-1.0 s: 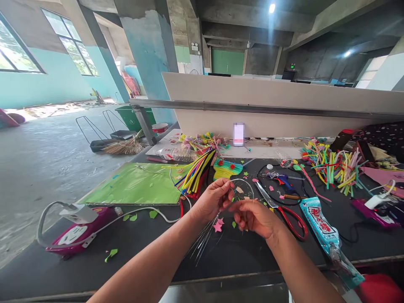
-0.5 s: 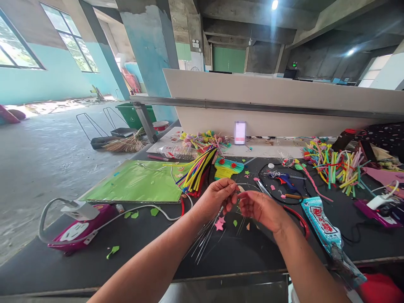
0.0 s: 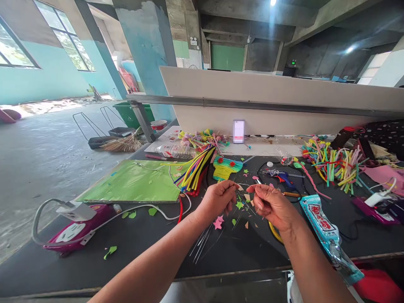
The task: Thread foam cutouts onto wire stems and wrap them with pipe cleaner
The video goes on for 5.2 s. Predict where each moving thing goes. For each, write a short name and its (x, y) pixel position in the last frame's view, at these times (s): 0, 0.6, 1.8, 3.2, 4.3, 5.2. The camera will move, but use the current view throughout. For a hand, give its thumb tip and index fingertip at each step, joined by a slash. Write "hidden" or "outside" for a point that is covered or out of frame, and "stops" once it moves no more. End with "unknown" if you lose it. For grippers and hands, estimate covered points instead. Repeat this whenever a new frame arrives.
thin silver wire stem: (243, 185) (244, 183) (240, 183) (237, 189) (242, 195) (247, 198)
left hand: (237, 188)/(239, 190) (236, 188)/(239, 191) (233, 188)/(236, 194) (231, 180)/(234, 185) (238, 188)/(237, 193) (237, 188)/(242, 191)
right hand: (257, 188)/(249, 191) (259, 189)/(254, 190) (252, 190)/(249, 191) (240, 200)/(236, 199) (257, 186)/(249, 186) (261, 180)/(254, 180)

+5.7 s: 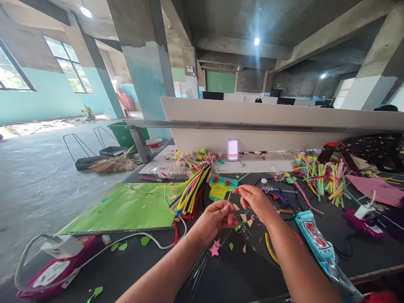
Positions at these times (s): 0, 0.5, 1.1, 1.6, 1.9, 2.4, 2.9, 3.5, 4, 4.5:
thin silver wire stem: (235, 210) (228, 211) (224, 220) (220, 228) (222, 227) (221, 224) (220, 222) (218, 219) (216, 216) (217, 214)
left hand: (229, 206)/(233, 210) (221, 200)/(229, 206) (224, 209)/(223, 213) (215, 198)/(216, 204) (214, 199)/(216, 203) (213, 198)/(214, 201) (211, 198)/(212, 201) (211, 194)/(212, 198) (214, 195)/(215, 200) (212, 196)/(216, 200)
right hand: (240, 188)/(233, 192) (234, 192)/(231, 200) (229, 202)/(230, 212) (236, 193)/(230, 203) (235, 197)/(232, 204) (234, 201)/(227, 201) (234, 201)/(228, 205) (223, 209)/(219, 213) (218, 214)/(216, 219) (221, 216)/(219, 223)

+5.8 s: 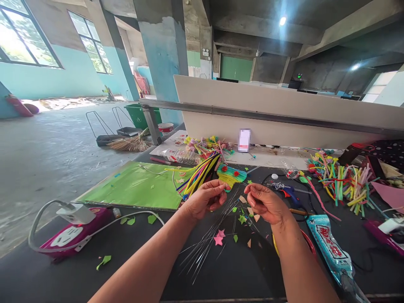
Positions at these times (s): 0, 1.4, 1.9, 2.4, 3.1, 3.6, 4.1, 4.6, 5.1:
right hand: (251, 189)/(246, 193) (249, 188)/(245, 190) (252, 186)/(249, 188) (252, 187)/(248, 186) (251, 186)/(249, 185) stops

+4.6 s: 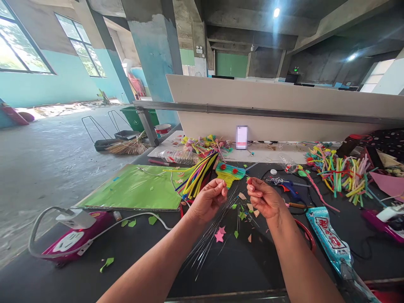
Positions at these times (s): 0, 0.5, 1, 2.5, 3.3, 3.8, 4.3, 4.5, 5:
thin silver wire stem: (237, 205) (239, 206) (236, 201) (232, 208) (238, 186) (242, 186) (243, 207) (222, 214) (226, 200)
left hand: (224, 185)/(224, 186) (225, 187)/(224, 188) (224, 185)/(224, 187) (223, 187)/(223, 192) (225, 191)/(226, 196) (231, 186)/(233, 191) (193, 130)/(199, 129) (193, 129)/(200, 126) (236, 188)/(232, 199)
right hand: (252, 183)/(250, 181) (251, 183)/(249, 180) (254, 181)/(247, 179) (252, 183)/(247, 186) (254, 183)/(251, 187) (257, 181)/(254, 183) (244, 191)/(241, 196) (225, 201)/(224, 207) (233, 194)/(230, 199)

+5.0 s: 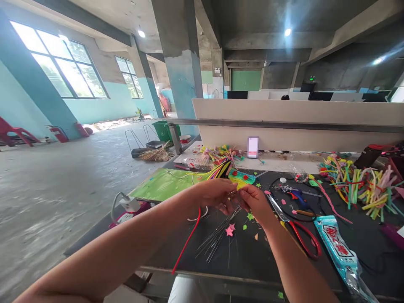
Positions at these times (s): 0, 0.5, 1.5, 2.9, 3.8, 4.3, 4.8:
thin silver wire stem: (235, 195) (239, 217) (243, 241) (254, 259) (250, 203) (248, 222) (250, 235)
left hand: (242, 185)/(239, 194) (239, 228)/(234, 234) (241, 249)/(234, 254) (232, 254)/(236, 249) (248, 196)/(251, 199) (250, 231)/(252, 238) (246, 236)/(247, 240)
right hand: (240, 191)/(238, 196) (248, 224)/(246, 231) (258, 243)/(250, 247) (277, 269)/(280, 283) (252, 211)/(246, 215) (260, 225)/(249, 217) (263, 237)/(258, 244)

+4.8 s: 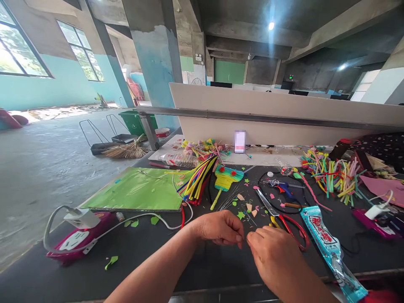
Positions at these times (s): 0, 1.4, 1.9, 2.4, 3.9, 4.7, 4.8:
thin silver wire stem: (245, 240) (238, 236) (239, 249) (238, 244) (242, 234) (236, 242) (236, 243)
thin silver wire stem: hidden hidden hidden (208, 230) (207, 229) (226, 226) (226, 226)
left hand: (241, 242)/(242, 247) (246, 222)/(247, 227) (251, 222)/(257, 232) unknown
right hand: (259, 240)/(254, 250) (259, 207)/(252, 204) (263, 205)/(262, 212) (271, 202)/(271, 205) (257, 214)/(249, 210) (255, 213)/(252, 222) (254, 211)/(251, 220)

